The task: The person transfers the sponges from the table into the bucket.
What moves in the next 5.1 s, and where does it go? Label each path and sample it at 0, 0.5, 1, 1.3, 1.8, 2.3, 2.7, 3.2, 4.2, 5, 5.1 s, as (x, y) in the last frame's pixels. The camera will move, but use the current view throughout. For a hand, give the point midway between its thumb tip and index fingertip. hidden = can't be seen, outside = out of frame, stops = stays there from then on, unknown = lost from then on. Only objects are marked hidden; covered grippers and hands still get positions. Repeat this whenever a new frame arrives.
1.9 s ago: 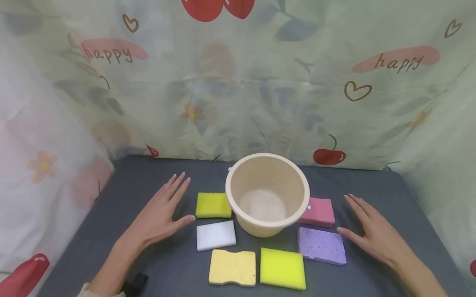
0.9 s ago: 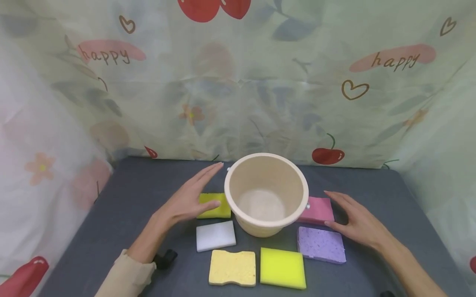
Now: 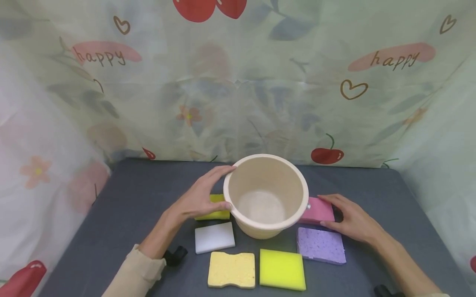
pink sponge: (316, 210) (322, 208) (332, 198) (338, 195) (341, 187) (339, 178) (322, 171) (308, 170) (276, 180) (266, 179) (266, 180)
right hand: (315, 208) (322, 205) (334, 198) (339, 195) (343, 188) (340, 177) (326, 173) (310, 170) (278, 178) (270, 177) (269, 178)

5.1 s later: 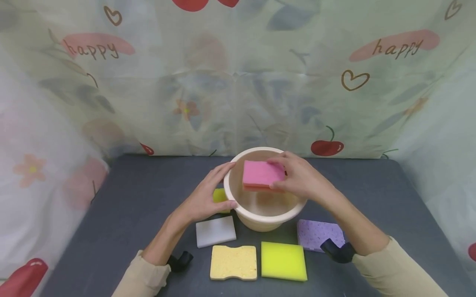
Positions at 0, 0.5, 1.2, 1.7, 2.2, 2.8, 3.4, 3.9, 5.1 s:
pink sponge: (265, 175) (261, 180) (263, 181) (266, 201) stops
right hand: (268, 173) (266, 176) (263, 177) (267, 178) (264, 179) (275, 178) (298, 181) (315, 188) (324, 218)

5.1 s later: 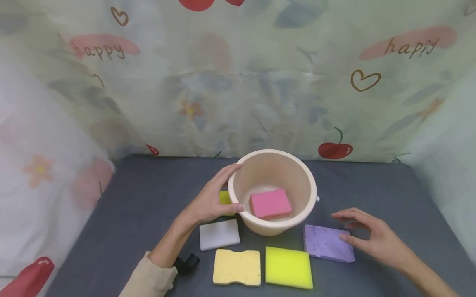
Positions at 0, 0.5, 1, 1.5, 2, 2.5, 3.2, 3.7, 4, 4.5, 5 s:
purple sponge: (329, 243) (329, 243) (330, 243) (332, 238) (341, 230) (353, 229) (337, 207) (315, 199) (303, 192) (283, 187) (268, 189)
right hand: (332, 223) (326, 232) (322, 238) (326, 235) (333, 227) (345, 226) (331, 207) (309, 196) (299, 190) (279, 186) (266, 187)

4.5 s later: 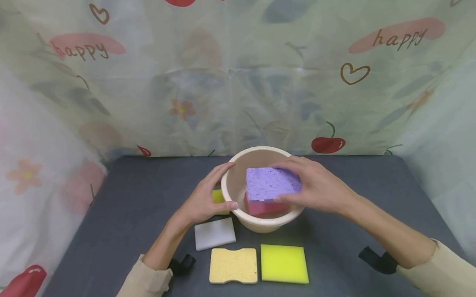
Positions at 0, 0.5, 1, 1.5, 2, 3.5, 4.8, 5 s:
purple sponge: (274, 185) (259, 186) (257, 191) (262, 205) stops
right hand: (271, 183) (259, 185) (257, 190) (258, 192) (257, 190) (290, 222) (287, 251) (285, 253)

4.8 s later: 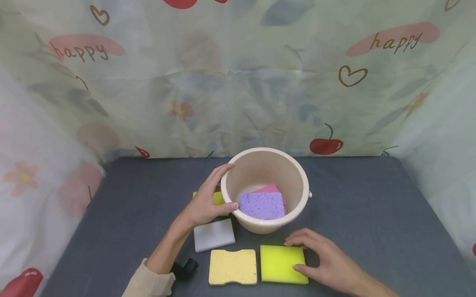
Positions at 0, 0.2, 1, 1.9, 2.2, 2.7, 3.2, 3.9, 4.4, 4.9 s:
bright yellow rectangular sponge: (283, 264) (284, 264) (285, 266) (286, 275) (288, 275) (291, 272) (292, 260) (287, 216) (277, 192) (266, 178)
right hand: (286, 252) (284, 254) (283, 261) (285, 258) (286, 258) (291, 253) (292, 241) (289, 202) (279, 180) (269, 168)

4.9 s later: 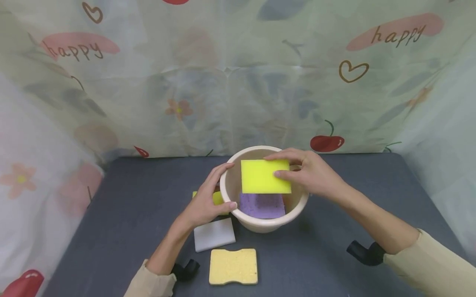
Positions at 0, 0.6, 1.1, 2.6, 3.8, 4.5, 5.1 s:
left hand: (237, 181) (237, 181) (237, 181) (237, 180) (210, 194) (204, 198) (210, 200)
right hand: (269, 167) (262, 163) (263, 164) (275, 167) (302, 166) (303, 176) (299, 178)

